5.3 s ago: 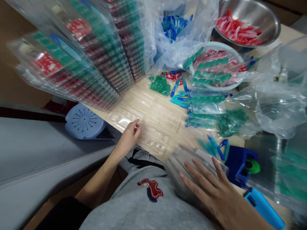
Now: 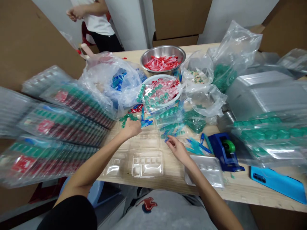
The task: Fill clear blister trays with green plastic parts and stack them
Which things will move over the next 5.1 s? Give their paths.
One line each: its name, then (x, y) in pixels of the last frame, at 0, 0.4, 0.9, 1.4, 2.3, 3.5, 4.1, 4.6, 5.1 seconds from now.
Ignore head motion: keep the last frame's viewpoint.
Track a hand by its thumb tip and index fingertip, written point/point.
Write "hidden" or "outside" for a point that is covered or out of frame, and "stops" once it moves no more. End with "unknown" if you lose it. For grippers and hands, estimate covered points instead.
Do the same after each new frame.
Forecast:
blue and teal pen: (146, 122) (142, 150) (159, 164) (143, 153) (144, 156) stops
blue and teal pen: hidden (139, 149) (166, 166) (150, 148) (141, 128) (135, 134) (118, 137) (124, 136) (120, 136)
blue and teal pen: hidden (147, 146) (165, 163) (147, 150) (137, 130) hidden (144, 131) stops
blue and teal pen: hidden (157, 144) (170, 156) (149, 147) (140, 126) (137, 125) (146, 130) (145, 138) (124, 156)
left hand: (143, 128)/(141, 125) (145, 161)/(142, 166) (167, 175)/(170, 175) (140, 177)/(144, 170) (133, 169)/(132, 162) (125, 145)/(128, 140) (110, 139)/(101, 136) (117, 138)/(118, 134) (111, 164)/(117, 156)
right hand: (167, 142)/(166, 137) (153, 155)/(147, 147) (155, 157)/(156, 163) (143, 157)/(142, 152) (138, 131)/(138, 131) (117, 133)/(116, 130) (129, 137)/(132, 135) (133, 135)/(135, 138) (135, 153)/(137, 150)

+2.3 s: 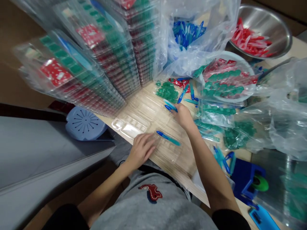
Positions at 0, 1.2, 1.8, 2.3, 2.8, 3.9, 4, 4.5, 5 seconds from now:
blue and teal pen: (171, 107) (170, 113) (144, 102) (153, 106) (149, 103) stops
blue and teal pen: (171, 109) hidden (178, 114) stops
blue and teal pen: (171, 105) (181, 105) (183, 116) (177, 123) (143, 124) (138, 121) stops
left hand: (154, 145)/(156, 138) (165, 121)/(165, 116) (141, 100)/(133, 92) (153, 105)/(154, 102) (135, 127)/(142, 123) (218, 173)/(216, 133) (213, 174)/(211, 140) unknown
right hand: (172, 111)/(171, 110) (168, 105)/(164, 100) (174, 116)/(173, 114) (183, 118)/(175, 120) (169, 135)/(168, 131) (229, 148)/(199, 123) (245, 153)/(210, 122) (210, 155)/(193, 127) (183, 183)/(206, 162)

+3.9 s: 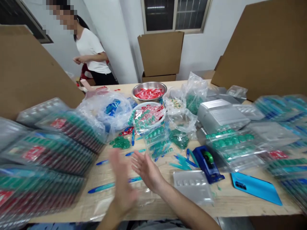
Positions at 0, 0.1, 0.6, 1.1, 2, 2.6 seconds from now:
left hand: (134, 172)/(136, 149) (145, 175)/(144, 154) unknown
right hand: (147, 152)/(133, 150) (152, 149)/(135, 145) (138, 165)/(132, 154) (129, 200)/(126, 171) (157, 160)/(159, 145) (169, 164)/(167, 156)

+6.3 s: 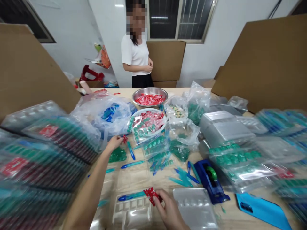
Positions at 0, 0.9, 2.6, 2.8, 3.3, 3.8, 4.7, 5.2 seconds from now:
red patterned packet: (125, 139) (124, 167) hidden (163, 224) (136, 176) (138, 173) stops
red patterned packet: (153, 195) (199, 123) (186, 222) (182, 203) (171, 190) (144, 208) hidden hidden
left hand: (125, 136)/(124, 135) (115, 175)/(115, 176) unknown
right hand: (154, 195)/(151, 200) (204, 100)/(201, 98) outside (184, 207)/(180, 208) (170, 193)/(170, 188) (146, 205)/(142, 203) unknown

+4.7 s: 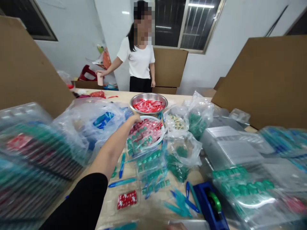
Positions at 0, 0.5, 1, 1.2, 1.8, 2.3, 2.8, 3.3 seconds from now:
red patterned packet: hidden hidden (145, 106) (172, 121) outside (74, 209) (73, 213) (73, 213)
red patterned packet: hidden hidden (145, 109) (168, 131) outside outside outside hidden

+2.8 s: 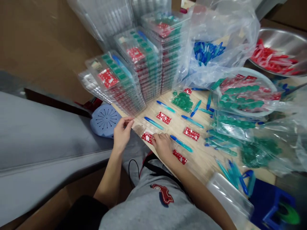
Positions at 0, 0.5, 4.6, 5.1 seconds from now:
red patterned packet: (148, 137) hidden hidden (164, 145)
bunch of small beige and green pieces: hidden hidden outside (296, 209)
left hand: (133, 121)/(133, 120) (169, 123)/(178, 136) outside (292, 216)/(297, 216)
right hand: (152, 139)/(151, 140) (163, 141)/(165, 127) unknown

